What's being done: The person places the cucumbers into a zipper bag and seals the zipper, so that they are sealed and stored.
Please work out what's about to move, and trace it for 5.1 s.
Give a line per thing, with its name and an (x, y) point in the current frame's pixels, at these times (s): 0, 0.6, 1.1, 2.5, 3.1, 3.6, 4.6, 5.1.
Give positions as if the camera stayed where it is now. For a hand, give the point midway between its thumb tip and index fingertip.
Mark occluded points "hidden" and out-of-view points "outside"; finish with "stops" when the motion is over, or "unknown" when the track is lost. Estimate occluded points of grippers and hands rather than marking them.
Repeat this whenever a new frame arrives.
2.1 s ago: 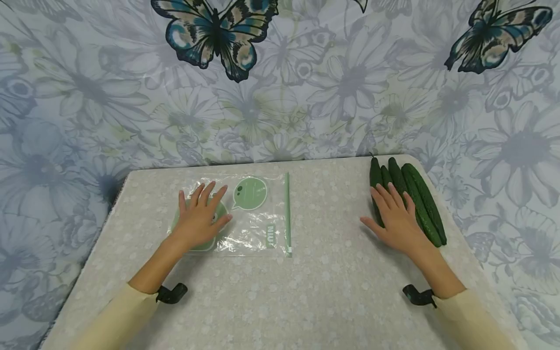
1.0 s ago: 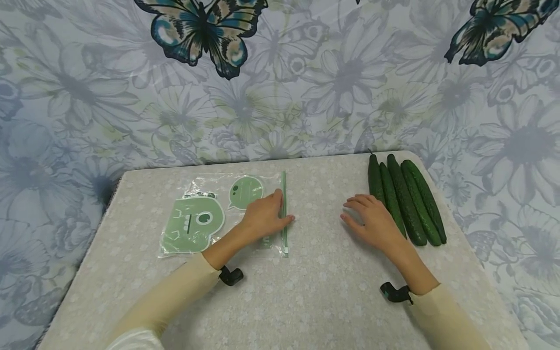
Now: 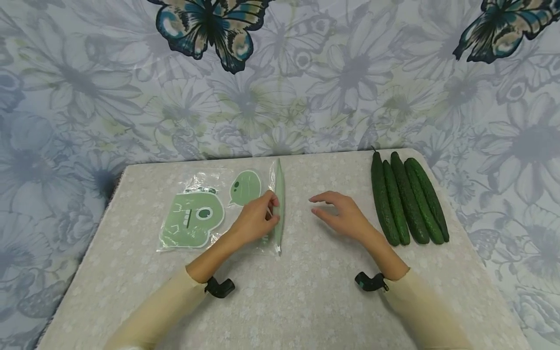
clear zipper bag with green cartoon print: (224, 209) (222, 210) (230, 208) (242, 194) stops
green cucumber: (382, 198) (382, 198) (382, 198) (382, 198) (382, 198) (384, 197) (415, 184) (405, 188)
left hand: (271, 211) (269, 217) (266, 225) (269, 212) stops
right hand: (305, 206) (272, 203) (281, 203) (331, 207) (383, 230) (389, 226) (435, 198) (439, 200)

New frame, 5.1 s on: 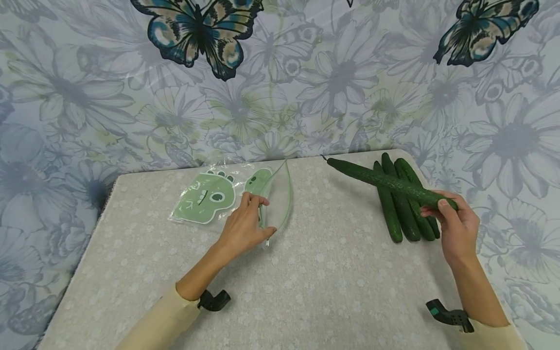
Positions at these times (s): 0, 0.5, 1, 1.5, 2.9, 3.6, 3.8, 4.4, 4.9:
green cucumber: (392, 184) (369, 197) (345, 211) (315, 208) (267, 209) (242, 212) (235, 212) (238, 217) (231, 220)
left hand: (265, 216) (266, 216) (267, 216) (267, 214) (275, 208) (276, 209) (274, 208) stops
right hand: (427, 197) (412, 201) (381, 201) (352, 198) (300, 199) (273, 203) (268, 205) (272, 217) (267, 213)

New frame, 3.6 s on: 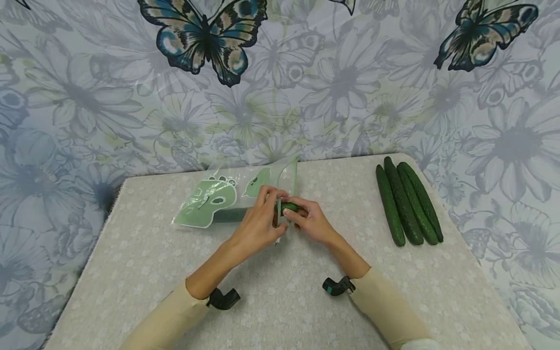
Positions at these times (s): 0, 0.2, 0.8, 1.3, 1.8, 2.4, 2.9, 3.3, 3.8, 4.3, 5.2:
clear zipper bag with green cartoon print: (238, 199) (235, 200) (236, 204) (235, 204) (229, 209) stops
green cucumber: (246, 214) (239, 214) (242, 220) (235, 222) (223, 228) stops
green cucumber: (389, 206) (389, 206) (389, 206) (389, 206) (389, 206) (389, 206) (389, 204) (398, 200) (412, 190) (387, 189) (328, 200)
left hand: (280, 211) (277, 211) (272, 209) (276, 208) (264, 205) (261, 200) (258, 198) (257, 197) (259, 197) (260, 197) (264, 197)
right hand: (276, 206) (272, 208) (276, 220) (271, 215) (280, 224) (376, 224) (391, 234) (407, 215) (435, 201) (418, 198) (362, 198)

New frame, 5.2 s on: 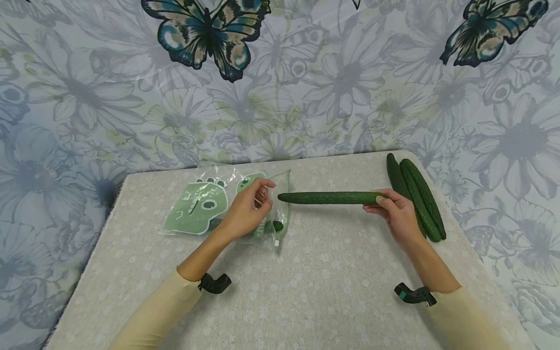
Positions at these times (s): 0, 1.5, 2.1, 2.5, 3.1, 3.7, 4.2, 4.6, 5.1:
green cucumber: (333, 198) (259, 205) (236, 209) (230, 211) (224, 214) stops
green cucumber: (402, 193) (402, 193) (402, 193) (402, 193) (402, 193) (402, 193) (405, 199) (411, 195) (424, 188)
right hand: (365, 196) (285, 202) (266, 203) (260, 201) (278, 210) (383, 212) (410, 234) (416, 223) (443, 208)

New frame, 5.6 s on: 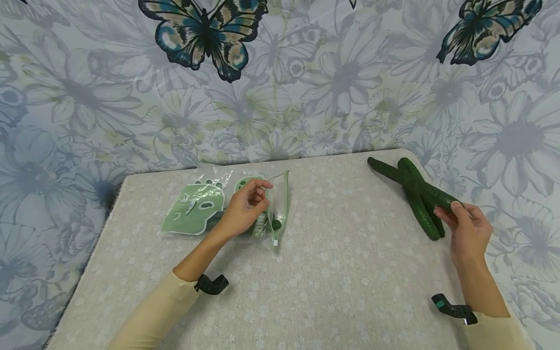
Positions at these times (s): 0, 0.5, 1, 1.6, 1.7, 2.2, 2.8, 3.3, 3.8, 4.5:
green cucumber: (417, 185) (394, 187) (363, 190) (315, 195) (306, 194) (275, 193) (251, 196) (232, 199) (231, 202) (227, 202)
right hand: (445, 203) (431, 200) (407, 195) (356, 192) (348, 191) (313, 191) (289, 191) (269, 193) (270, 201) (322, 203)

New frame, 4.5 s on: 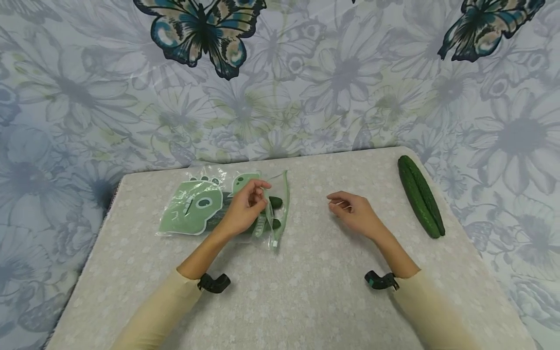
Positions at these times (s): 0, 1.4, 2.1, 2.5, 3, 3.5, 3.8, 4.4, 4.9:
green cucumber: (417, 198) (420, 198) (433, 185) (418, 178) (380, 179) (343, 183) (320, 188) (273, 187) (254, 188)
right hand: (321, 202) (426, 225) (454, 200) (444, 195) (412, 190) (378, 187) (357, 186) (314, 185) (291, 185)

